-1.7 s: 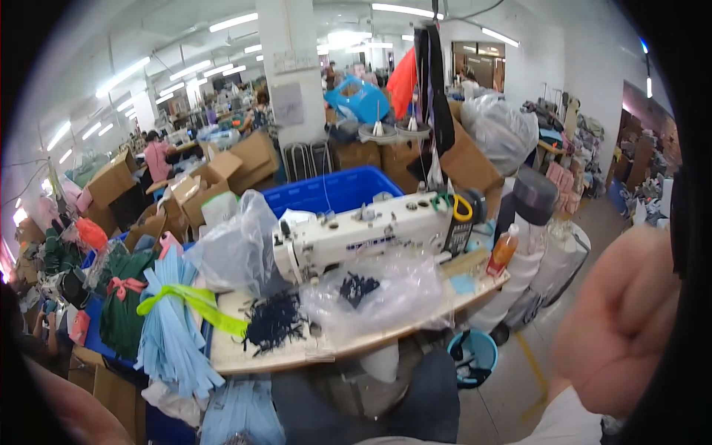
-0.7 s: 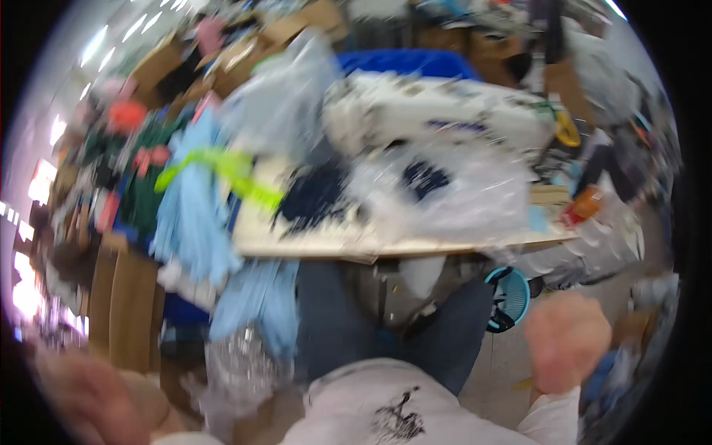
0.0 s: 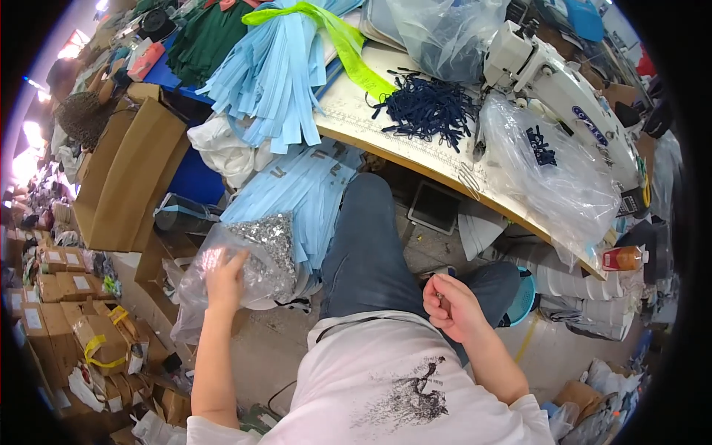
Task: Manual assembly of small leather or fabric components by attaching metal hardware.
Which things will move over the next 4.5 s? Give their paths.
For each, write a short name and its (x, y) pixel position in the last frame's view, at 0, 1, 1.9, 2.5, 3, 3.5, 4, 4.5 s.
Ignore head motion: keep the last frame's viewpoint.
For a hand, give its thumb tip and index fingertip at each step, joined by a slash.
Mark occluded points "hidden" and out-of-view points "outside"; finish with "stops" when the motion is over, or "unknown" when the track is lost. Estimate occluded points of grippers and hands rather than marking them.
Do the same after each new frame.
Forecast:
left hand: (236, 269)/(240, 258) (232, 260)/(236, 253) (255, 278)/(250, 279) (240, 273)/(230, 251) (255, 265)/(244, 248) (237, 256)/(246, 250) (237, 238)/(232, 253) (236, 248)/(230, 260)
right hand: (439, 278)/(434, 293) (426, 281)/(419, 295) (416, 258)/(408, 274) (434, 267)/(426, 281) (428, 265)/(423, 278) (432, 267)/(427, 280) (439, 272)/(437, 282) (438, 272)/(435, 282)

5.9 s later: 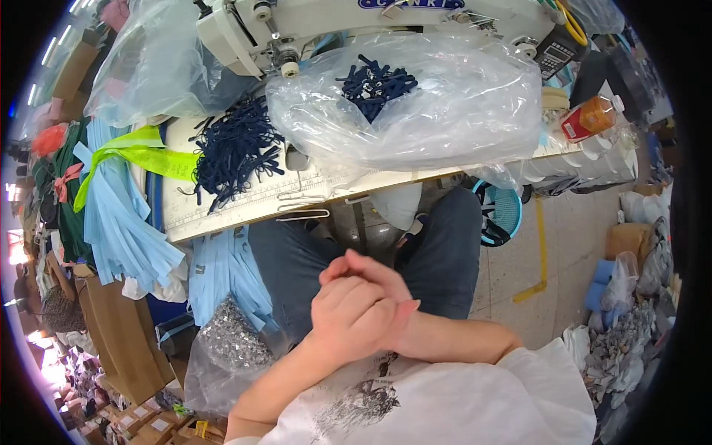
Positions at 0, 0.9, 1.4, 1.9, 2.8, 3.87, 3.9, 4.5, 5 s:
handful of silver metal sliders: hidden hidden hidden (354, 260) (383, 306) (390, 308) (390, 308) (377, 314) (380, 316)
navy fabric pull loop: hidden hidden hidden hidden (126, 154) (333, 291) stops
silver metal zipper slider: hidden hidden hidden hidden hidden (357, 285) (357, 284) (341, 284) (343, 281)
left hand: (396, 301)/(382, 304) (419, 290)/(419, 272) (390, 315)/(384, 295) (370, 332)/(364, 315) (106, 164)/(108, 156) (329, 299)/(330, 287) (330, 301)/(330, 290) (328, 295)/(325, 297) (327, 299)/(332, 297)
right hand: (352, 253)/(334, 272) (402, 223)/(401, 236) (343, 235)/(321, 239) (359, 236)/(346, 246) (362, 277)/(343, 287) (366, 279)/(346, 288) (366, 277)/(346, 288) (354, 275)/(330, 283) (355, 277)/(333, 281)

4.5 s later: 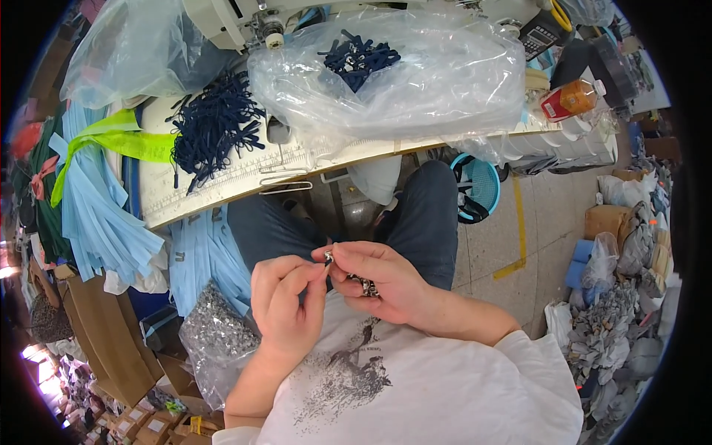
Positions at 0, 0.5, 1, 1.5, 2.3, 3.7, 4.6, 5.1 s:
handful of silver metal sliders: (367, 287) (371, 288) (369, 285) (369, 273) (368, 254) (368, 260) (379, 243) (378, 241)
navy fabric pull loop: (324, 265) (325, 262) (326, 258) (325, 256) (330, 261) (323, 261) (331, 255) (334, 248)
left hand: (315, 270)/(314, 271) (314, 274)/(321, 270) (319, 274)/(324, 268) (321, 268)/(316, 261) (325, 274)/(320, 265) (323, 275)/(314, 263) (319, 273)/(317, 259) (323, 270)/(321, 253)
right hand: (342, 248)/(317, 257) (343, 249)/(319, 255) (339, 250)/(321, 256) (337, 250)/(321, 258) (339, 249)/(330, 255) (337, 259)/(330, 262) (355, 236)/(344, 238) (353, 236)/(342, 237)

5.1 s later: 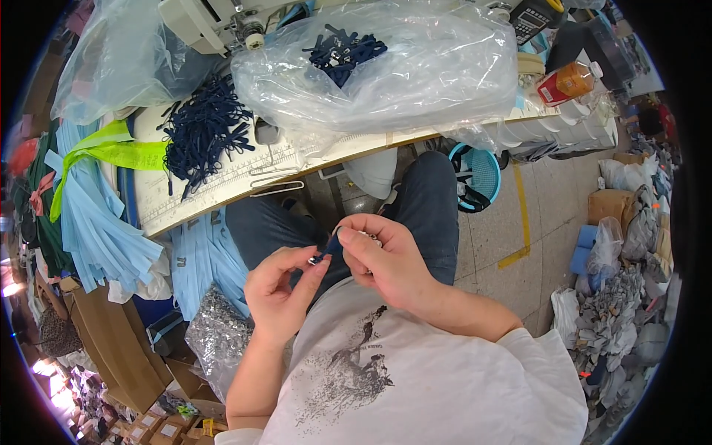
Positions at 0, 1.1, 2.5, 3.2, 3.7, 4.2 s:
handful of silver metal sliders: (373, 237) (374, 278) (370, 248) (383, 246) (376, 276) hidden
navy fabric pull loop: hidden hidden hidden (316, 258) (330, 258) (329, 250)
silver metal zipper slider: hidden hidden (336, 254) (351, 246) (340, 246) (337, 243)
left hand: (319, 269)/(315, 252) (208, 59)/(206, 31) (229, 228)/(237, 207) (305, 265)/(306, 257) (321, 266)/(319, 260) (323, 258)/(319, 261)
right hand: (346, 233)/(335, 235) (352, 241)/(336, 254) (348, 246)/(330, 249) (363, 245)/(345, 245) (356, 234)/(342, 260) (351, 240)/(332, 254)

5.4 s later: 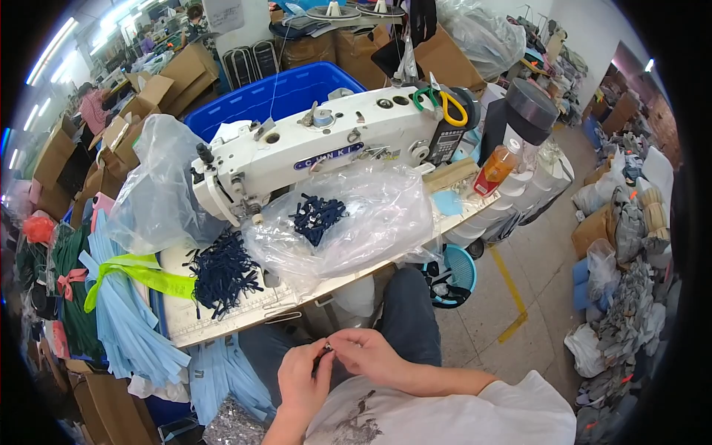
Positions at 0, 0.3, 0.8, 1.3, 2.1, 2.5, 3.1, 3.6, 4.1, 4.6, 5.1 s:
handful of silver metal sliders: hidden hidden hidden (361, 349) (358, 347) (361, 345) (355, 348) (358, 348) (364, 366) (371, 360) (370, 360)
silver metal zipper slider: (328, 346) hidden hidden hidden hidden hidden hidden (324, 358) (318, 369) (310, 336) hidden
left hand: (327, 353)/(322, 349) (328, 363)/(326, 358) (327, 371)/(326, 363) (323, 362)/(324, 353) (326, 363)/(327, 354) (328, 363)/(328, 355) (328, 368)/(325, 359) (323, 362)/(320, 350) (324, 374)/(317, 362) (311, 339)/(304, 325) (199, 289)/(194, 279)
right hand: (336, 341)/(325, 346) (337, 345)/(329, 352) (340, 343)/(332, 351) (342, 344)/(333, 351) (339, 347)/(335, 346) (342, 345)/(338, 347) (337, 355)/(330, 351) (338, 354)/(335, 351) (341, 346)/(338, 345) (350, 337)/(345, 338) (357, 340)/(347, 344)

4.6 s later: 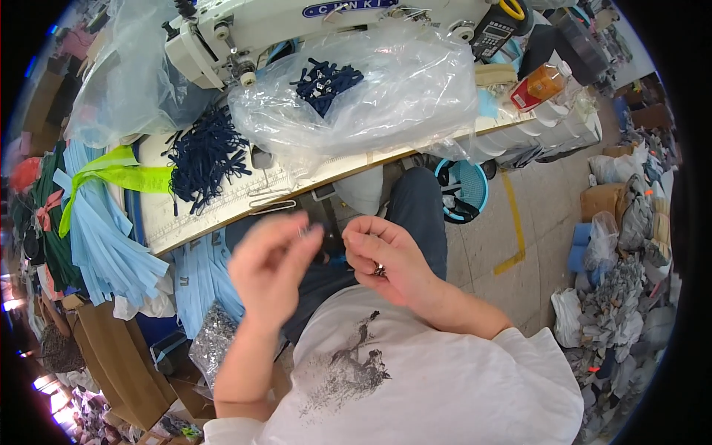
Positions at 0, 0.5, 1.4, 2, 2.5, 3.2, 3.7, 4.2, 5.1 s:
handful of silver metal sliders: (379, 269) (377, 269) (372, 279) (370, 281) (365, 282) (368, 257) (360, 257) (369, 249) (367, 252)
navy fabric pull loop: hidden hidden (173, 194) (299, 256) (329, 267) (329, 257) stops
silver metal zipper slider: hidden hidden (340, 262) (340, 260) (335, 261) (333, 259) (330, 264) (320, 272) hidden
left hand: (306, 234)/(298, 214) (171, 174)/(166, 164) (168, 215)/(168, 217) (294, 264)/(292, 251) (328, 275)/(317, 267) (327, 267)/(321, 260) (328, 272)/(325, 261) (324, 275)/(317, 269) (323, 268)/(323, 258)
right hand: (356, 235)/(349, 237) (364, 240)/(350, 245) (347, 256)/(331, 261) (349, 248)/(339, 261) (345, 244)/(343, 259) (341, 247)/(334, 262) (331, 250)/(331, 265) (341, 240)/(339, 257) (339, 247)/(338, 259)

